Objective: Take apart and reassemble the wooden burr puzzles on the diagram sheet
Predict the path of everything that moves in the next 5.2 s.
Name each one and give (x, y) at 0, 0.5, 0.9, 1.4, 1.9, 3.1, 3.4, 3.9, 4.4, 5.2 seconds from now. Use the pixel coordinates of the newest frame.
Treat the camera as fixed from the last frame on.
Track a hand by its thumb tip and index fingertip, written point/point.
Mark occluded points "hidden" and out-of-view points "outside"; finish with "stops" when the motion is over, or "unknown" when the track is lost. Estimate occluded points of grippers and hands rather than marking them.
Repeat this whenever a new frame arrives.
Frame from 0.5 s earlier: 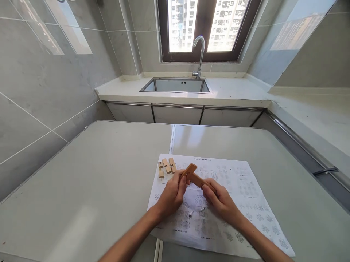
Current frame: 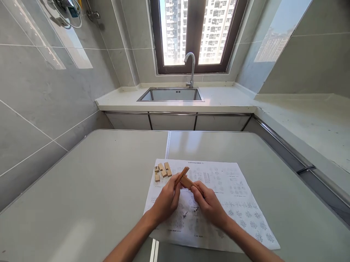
flat slotted wooden slat marked 3: (188, 183) (187, 184) (189, 184) (187, 181) (185, 179) (185, 177) (185, 176) (185, 177) stops
flat slotted wooden slat: (181, 176) (182, 175) (185, 175) (181, 172) (180, 170) (188, 178) (189, 178) (188, 178) (188, 178) (184, 175)

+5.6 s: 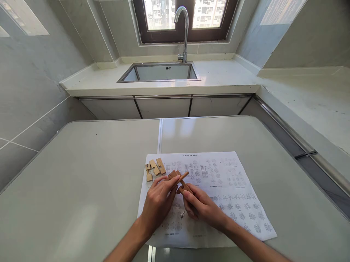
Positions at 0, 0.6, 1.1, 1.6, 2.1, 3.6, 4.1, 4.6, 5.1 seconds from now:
flat slotted wooden slat marked 3: (181, 183) (173, 199) (159, 191) (160, 193) (167, 203) (176, 230) (173, 239) (172, 236) (169, 227)
flat slotted wooden slat: (181, 178) (168, 196) (156, 181) (157, 183) (167, 189) hidden hidden hidden (177, 206)
flat notched wooden slat: hidden (176, 178) (176, 178) (176, 186) (203, 189) (194, 221) (184, 226) (181, 222) (175, 215)
left hand: (175, 186)/(181, 178) (163, 193)/(177, 184) (150, 172)/(161, 179) (153, 174)/(162, 180) (163, 178)/(170, 189) (185, 201)/(183, 212) (188, 206)/(183, 219) (186, 201)/(181, 217) (178, 192)/(180, 207)
right hand: (183, 191)/(186, 201) (182, 201)/(181, 212) (178, 187)/(174, 183) (178, 190)/(178, 190) (202, 191)/(207, 197) (191, 224)/(180, 218) (180, 230)/(173, 223) (186, 220)/(178, 216) (185, 218)/(182, 217)

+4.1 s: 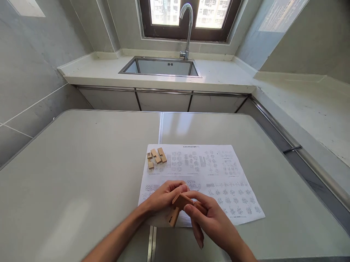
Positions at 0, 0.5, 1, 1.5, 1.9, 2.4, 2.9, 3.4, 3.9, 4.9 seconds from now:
flat slotted wooden slat marked 3: (175, 215) (174, 212) (171, 204) (172, 205) (174, 206) (221, 150) (225, 144) stops
flat slotted wooden slat: hidden hidden (178, 186) (176, 197) (178, 196) (219, 151) (227, 146) stops
flat notched wooden slat: (185, 203) (183, 199) (177, 194) (172, 198) (173, 200) (218, 151) (226, 148) stops
numbered notched wooden block: (150, 160) (150, 160) (150, 160) (150, 160) (150, 160) (150, 160) (150, 160) hidden hidden (167, 176)
notched wooden block: (156, 156) (156, 156) (156, 156) (156, 156) (156, 156) (156, 156) (156, 156) (157, 158) (163, 161) (183, 164)
notched wooden block: (162, 155) (162, 155) (162, 155) (162, 155) (162, 155) (162, 155) (162, 155) (162, 156) (167, 161) (185, 173)
left hand: (189, 187)/(183, 200) (186, 183)/(181, 198) (180, 175)/(180, 189) (180, 178)/(180, 192) (180, 177)/(182, 192) (177, 171)/(180, 175) (165, 163)/(159, 147) (164, 164)/(160, 148) (167, 167)/(167, 151) (176, 189)/(173, 166)
right hand: (182, 204)/(174, 203) (188, 195)/(178, 196) (187, 195)/(182, 197) (183, 200)/(181, 201) (185, 202)/(182, 209) (221, 157)/(226, 162) (225, 148)/(231, 148) (224, 148)/(226, 149) (210, 153)/(210, 158) (188, 183)/(183, 161)

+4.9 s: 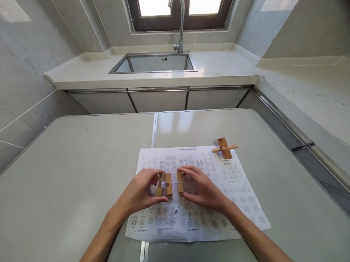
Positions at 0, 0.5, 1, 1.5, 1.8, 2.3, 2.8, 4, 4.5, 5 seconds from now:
numbered notched wooden block: (160, 186) (166, 183) (168, 184) (172, 186) (175, 183) (187, 173) (188, 172) (181, 194) (179, 196) (177, 199)
notched wooden block: (180, 181) (185, 185) (190, 185) (184, 204) (183, 207) (180, 196) (176, 191) (177, 200) (175, 204) (176, 206)
left hand: (169, 201)/(166, 174) (174, 196)/(168, 170) (176, 197)/(170, 171) (178, 198)/(175, 177) (179, 203)/(179, 184) (176, 197)/(178, 190) (173, 192)/(172, 189) (174, 189)/(178, 192) (173, 189)/(177, 192) (171, 187)/(183, 188)
right hand: (183, 193)/(176, 169) (189, 205)/(179, 174) (198, 204)/(180, 175) (193, 230)/(171, 193) (196, 232)/(171, 198) (191, 176)/(185, 177) (196, 171)/(188, 173) (186, 186)/(182, 192) (184, 196)/(184, 196) (177, 203)/(185, 203)

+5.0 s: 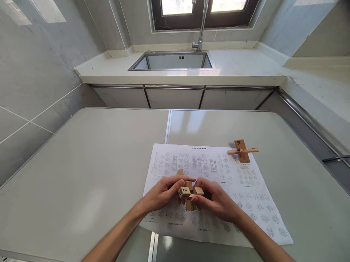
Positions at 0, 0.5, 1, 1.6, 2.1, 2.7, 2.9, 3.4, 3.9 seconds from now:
numbered notched wooden block: (191, 192) (190, 190) (192, 191) (192, 192) (190, 192) (189, 191) (189, 189) (177, 170) (183, 175)
notched wooden block: (180, 173) (180, 173) (180, 173) (180, 173) (180, 173) (180, 173) (180, 173) (186, 182) (192, 192)
notched wooden block: (190, 199) (190, 196) (191, 200) (191, 201) (189, 200) (191, 198) (192, 197) (180, 176) (184, 182)
left hand: (186, 180)/(196, 183) (198, 217)/(197, 181) (197, 218)/(199, 185) (197, 216)/(200, 188) (192, 211)/(199, 191) (195, 212)/(199, 186) (198, 218)/(197, 182) (189, 184)/(180, 163) (193, 194)/(188, 171)
right hand: (190, 197)/(198, 199) (190, 195)/(195, 199) (191, 194)/(190, 200) (193, 194)/(189, 202) (193, 193)/(189, 202) (196, 185)/(197, 206) (197, 183)/(200, 205) (193, 184)/(193, 187) (186, 196)/(183, 180)

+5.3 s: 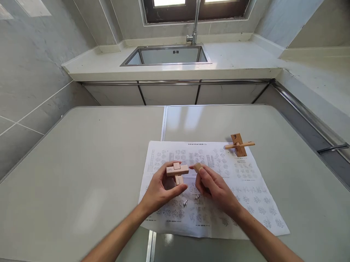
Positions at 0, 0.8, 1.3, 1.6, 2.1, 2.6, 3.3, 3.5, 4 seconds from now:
numbered notched wooden block: (177, 170) (178, 171) (179, 171) (178, 170) (178, 171) (181, 175) (183, 179) (185, 181) (186, 183)
notched wooden block: (200, 173) (201, 179) (199, 174) (196, 175) (189, 178) (191, 179) (190, 185) (189, 188) (186, 188)
notched wooden block: (178, 176) (179, 177) (180, 177) (179, 176) (180, 177) (183, 181) (185, 184) (187, 184) (187, 193)
left hand: (187, 185)/(180, 164) (188, 186)/(182, 165) (189, 187)/(183, 165) (189, 186)/(182, 165) (190, 187)/(182, 164) (191, 191)/(185, 168) (191, 195)/(189, 171) (194, 197)/(192, 172) (196, 211)/(193, 176)
right hand: (199, 168)/(191, 174) (201, 170)/(197, 188) (200, 170)/(190, 177) (196, 175)/(191, 178) (194, 177)/(190, 181) (190, 184)/(192, 178) (193, 186)/(185, 182) (192, 190)/(183, 187) (192, 187)/(190, 186)

